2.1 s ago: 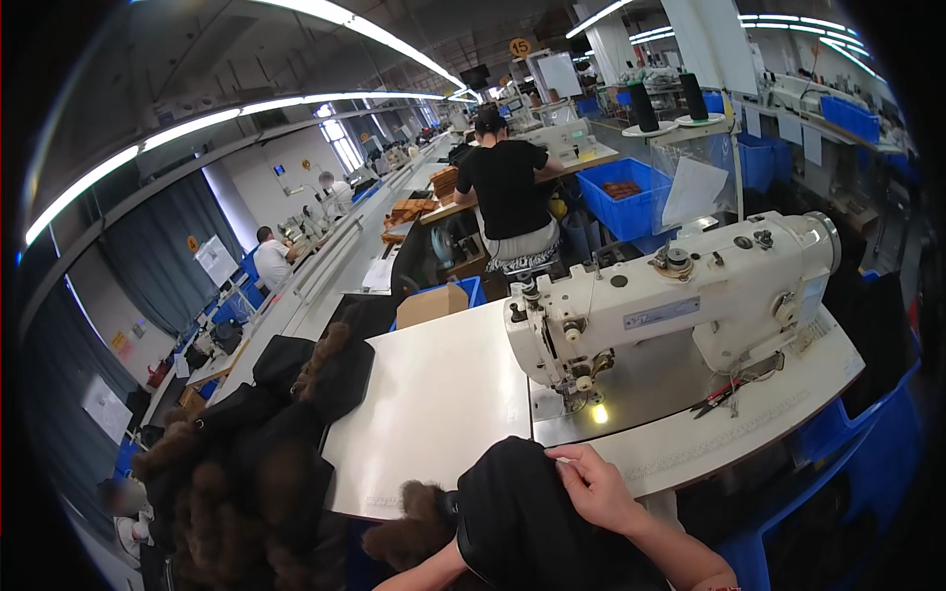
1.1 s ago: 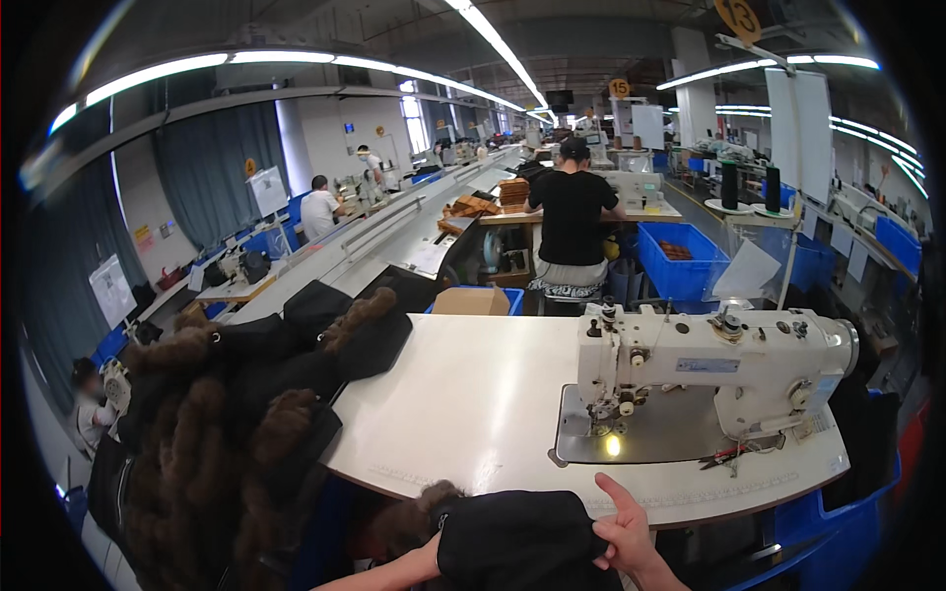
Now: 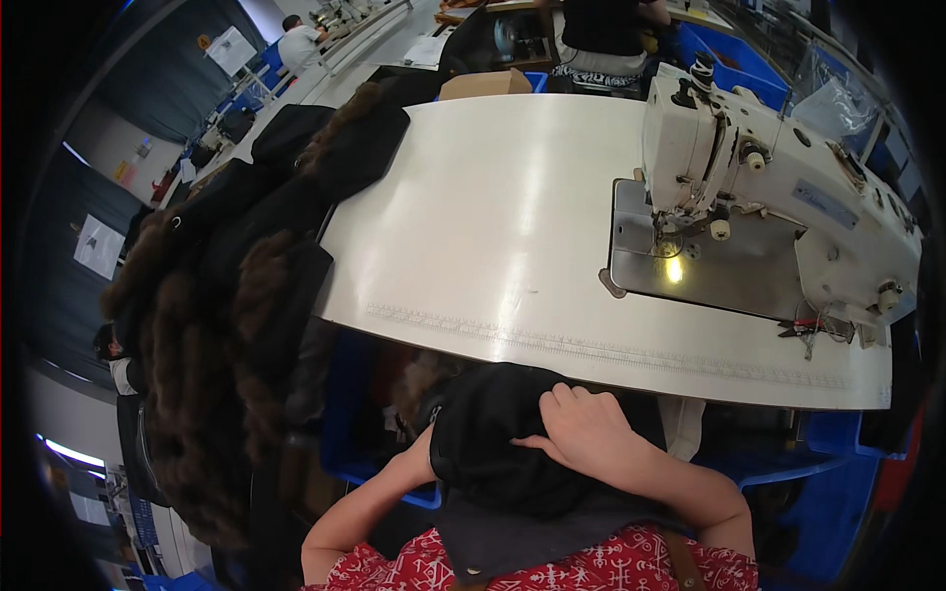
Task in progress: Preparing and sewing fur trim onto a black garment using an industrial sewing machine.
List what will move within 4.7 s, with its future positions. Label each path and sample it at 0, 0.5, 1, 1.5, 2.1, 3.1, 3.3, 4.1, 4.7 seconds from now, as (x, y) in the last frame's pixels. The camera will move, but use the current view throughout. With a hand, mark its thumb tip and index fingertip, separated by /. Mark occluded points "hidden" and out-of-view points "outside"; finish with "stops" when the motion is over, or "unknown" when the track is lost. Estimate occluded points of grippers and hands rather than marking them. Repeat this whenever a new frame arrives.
black bag with brown fur handles: (491, 426) (485, 427) (495, 419) (497, 423) (477, 417) (434, 428) (452, 425) (488, 437) (477, 430)
left hand: (499, 455)/(508, 407) (494, 489)/(508, 453) (525, 447)/(527, 419) (516, 442)/(506, 403) (512, 450)/(517, 416) (487, 501)/(497, 481) (473, 497)/(479, 477) (493, 495)/(488, 486) (477, 479)/(474, 472)
right hand: (532, 436)/(560, 416) (512, 505)/(537, 486) (535, 464)/(543, 454) (537, 469)/(541, 465) (529, 460)/(507, 434) (494, 499)/(509, 464) (527, 502)/(538, 487) (529, 498)/(538, 481) (529, 490)/(511, 478)

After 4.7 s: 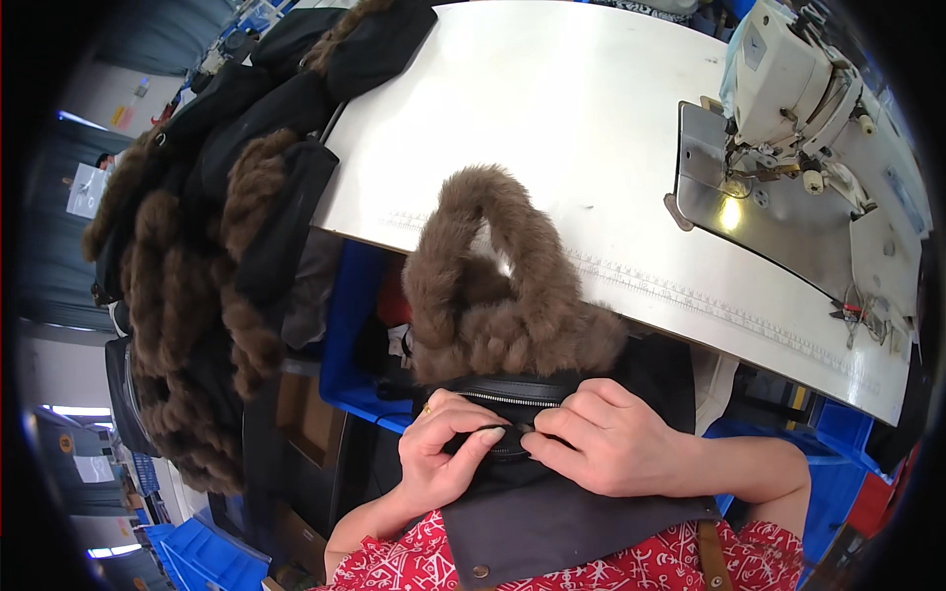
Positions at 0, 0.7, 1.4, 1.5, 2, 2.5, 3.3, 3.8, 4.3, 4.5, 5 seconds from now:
black bag with brown fur handles: (506, 372) (516, 380) (514, 395) (516, 397) (503, 385) (505, 378) (532, 389) (541, 399) (549, 402) (535, 390) (537, 381)
left hand: (500, 432)/(498, 424) (532, 463)/(532, 454) (518, 480)/(522, 465) (515, 488)/(519, 477) (528, 484)/(533, 476) (519, 447)/(517, 440) (498, 466)/(505, 440) (510, 493)/(536, 475) (513, 465)/(524, 441) (524, 454)/(530, 410) (509, 471)/(496, 457)
right hand: (562, 450)/(543, 435) (565, 454)/(580, 441) (538, 473)/(541, 459) (548, 474)/(533, 456) (538, 430)/(532, 423) (517, 465)/(533, 440) (576, 422)/(574, 431) (544, 499)/(580, 480) (586, 429)/(589, 443) (550, 480)/(576, 449) (555, 471)/(564, 452)

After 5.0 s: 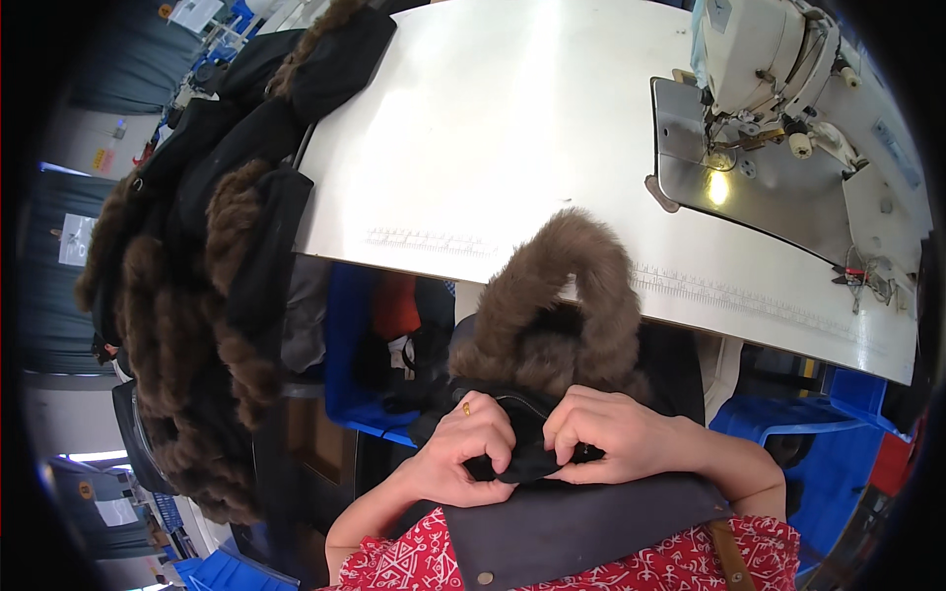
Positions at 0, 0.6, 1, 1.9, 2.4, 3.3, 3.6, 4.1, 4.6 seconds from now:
black bag with brown fur handles: (532, 384) (525, 380) (520, 375) (511, 366) (509, 369) (517, 371) (513, 369) (534, 368) (528, 371)
left hand: (515, 477)/(499, 465) (525, 481)/(527, 460) (521, 483)/(520, 469) (516, 459)/(526, 453) (508, 460)/(495, 446) (498, 424)/(507, 412) (500, 431)/(519, 404) (526, 440)/(531, 425) (533, 439)/(525, 443)
right hand: (560, 473)/(567, 454) (566, 453)/(539, 432) (554, 456)/(519, 428) (528, 429)/(511, 406) (548, 453)/(511, 435) (548, 450)/(548, 426) (545, 438)/(542, 426) (553, 452)/(554, 434) (582, 440)/(582, 427)

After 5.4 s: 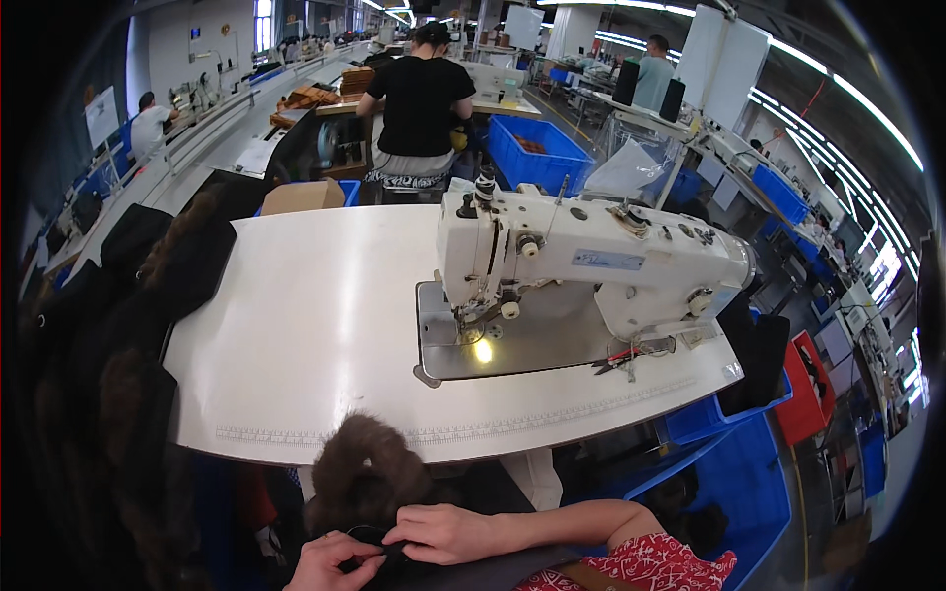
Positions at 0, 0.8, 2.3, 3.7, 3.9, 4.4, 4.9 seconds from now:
black bag with brown fur handles: (367, 510) (373, 519) (371, 513) (327, 511) (223, 472) (282, 339) (344, 326)
left hand: (383, 561)/(380, 552) (395, 560)/(393, 551) (402, 566)/(390, 537) (296, 560)/(302, 557) (205, 541)/(208, 533) (361, 403)/(367, 388) (415, 398)/(426, 374)
right hand: (409, 551)/(389, 540) (433, 552)/(406, 539) (419, 557)/(407, 542) (330, 564)/(332, 554) (235, 533)/(229, 522) (382, 382)/(377, 376) (459, 377)/(443, 366)

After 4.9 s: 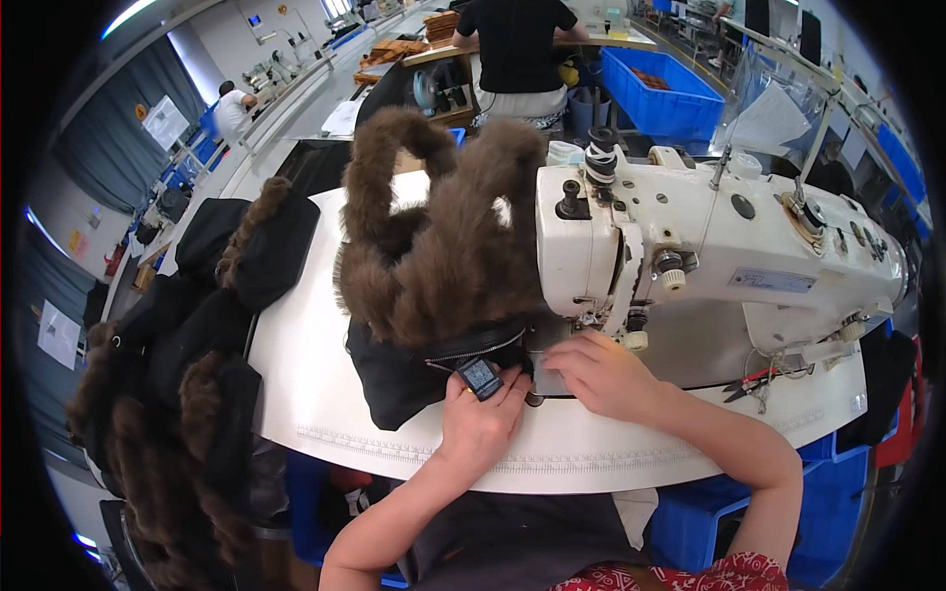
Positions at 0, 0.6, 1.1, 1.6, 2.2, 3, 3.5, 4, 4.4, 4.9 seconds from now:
black bag with brown fur handles: (436, 318) (433, 318) (427, 356) (421, 370) (434, 358) (435, 344) (443, 343) stops
left hand: (514, 401)/(529, 378) (512, 406)/(524, 380) (527, 380)/(529, 369) (537, 388)/(540, 355) (539, 349)/(556, 330) (522, 422)/(541, 386) (508, 430)/(519, 410) (514, 427)/(522, 414) stops
right hand: (568, 381)/(550, 368) (539, 400)/(525, 376) (575, 412)/(557, 395) (574, 418)/(553, 405) (571, 402)/(556, 380) (568, 410)/(559, 392) (559, 424)/(560, 412) (550, 406)/(557, 403) (546, 398)/(548, 397) (539, 395)/(537, 402)

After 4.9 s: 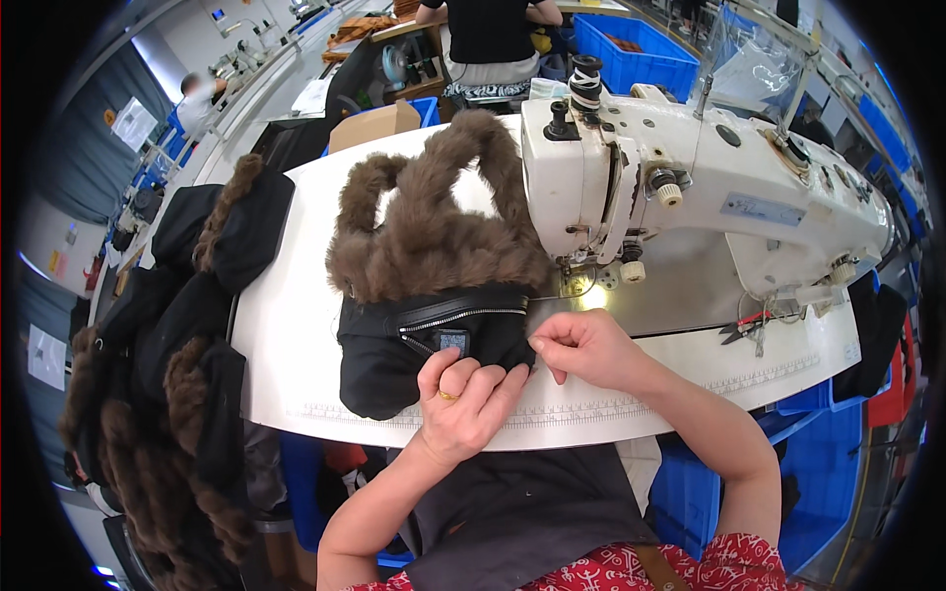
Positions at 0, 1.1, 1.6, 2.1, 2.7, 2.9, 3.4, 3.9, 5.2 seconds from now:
black bag with brown fur handles: (432, 298) (422, 294) (425, 291) (426, 287) (437, 284) (438, 284) (438, 271) (425, 276) (403, 281)
left hand: (511, 387)/(517, 376) (490, 372)/(501, 363) (490, 377)/(505, 360) (484, 389)/(499, 367) (536, 354)/(547, 328) (536, 353)/(547, 328) (534, 341)/(547, 319) (535, 337)/(544, 321) (544, 325)/(553, 305)
right hand: (535, 348)/(534, 357) (521, 341)/(519, 354) (519, 341)/(516, 354) (518, 345)/(517, 355) (549, 308)/(557, 310) (549, 307)/(560, 323) (556, 296)/(565, 313) (594, 303)/(595, 314) (592, 313)/(602, 316)

